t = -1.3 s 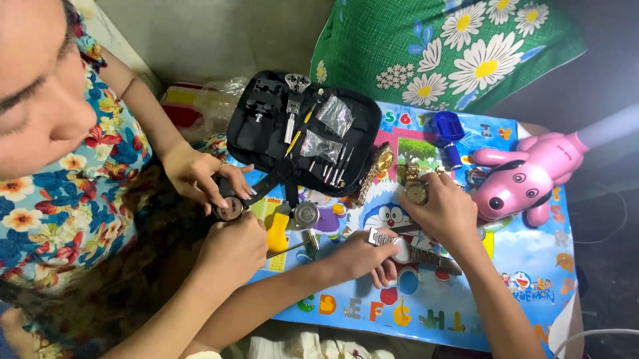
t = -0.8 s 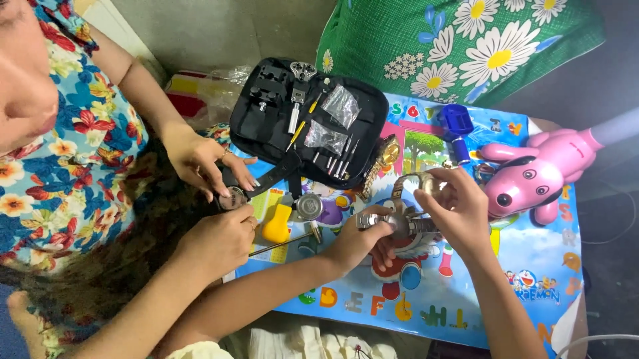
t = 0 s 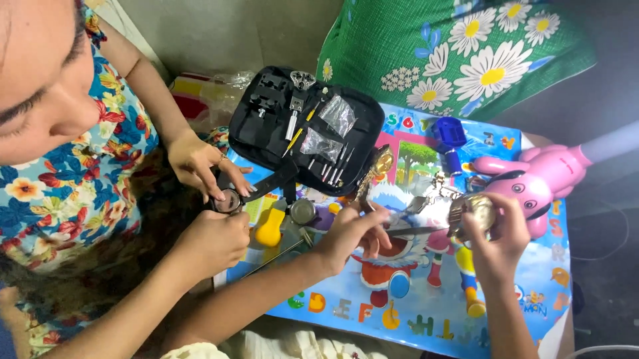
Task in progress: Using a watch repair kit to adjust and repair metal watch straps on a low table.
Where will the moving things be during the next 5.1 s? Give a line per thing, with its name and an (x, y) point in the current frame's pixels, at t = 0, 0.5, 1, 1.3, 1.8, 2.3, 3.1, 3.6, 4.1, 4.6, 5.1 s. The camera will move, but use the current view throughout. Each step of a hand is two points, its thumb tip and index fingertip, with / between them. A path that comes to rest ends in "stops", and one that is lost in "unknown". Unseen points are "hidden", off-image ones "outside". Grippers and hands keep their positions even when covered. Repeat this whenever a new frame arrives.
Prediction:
silver metal-strap watch: (370, 210) (413, 200) (420, 193) (428, 200) stops
pale gold metal-strap watch: (476, 213) (469, 246) (473, 229) (469, 228) (459, 217) (448, 232) (450, 241) (429, 227) (410, 196) (396, 208) (396, 208)
left hand: (382, 215)/(388, 218) (417, 210)/(410, 216) (404, 215)/(428, 205) (410, 212)/(432, 174) (441, 234)/(446, 218) (410, 214)/(422, 215) (429, 243)/(416, 230) (390, 214)/(396, 200) (363, 230)/(358, 226) (305, 309)/(298, 318) (261, 303)/(254, 296)
right hand: (467, 218)/(483, 198) (455, 244)/(477, 224) (479, 240)/(485, 216) (476, 239)/(481, 214) (474, 224)/(465, 206) (477, 231)/(466, 206) (436, 256)/(461, 217) (419, 235)/(432, 206) (412, 198)/(421, 182) (319, 236)/(314, 233) (288, 239)/(304, 211)

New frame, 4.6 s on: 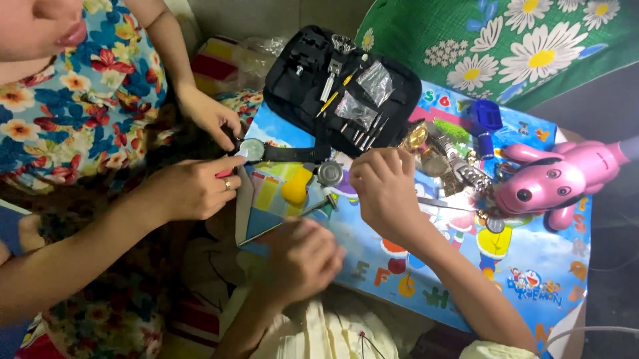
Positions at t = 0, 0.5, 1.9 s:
round silver watch case: (329, 173) (333, 177) (267, 228)
left hand: (338, 247)/(332, 254) (296, 237)/(292, 227) (241, 229)/(273, 211)
right hand: (357, 181)/(355, 177) (323, 186)/(341, 160) (295, 195)/(312, 184)

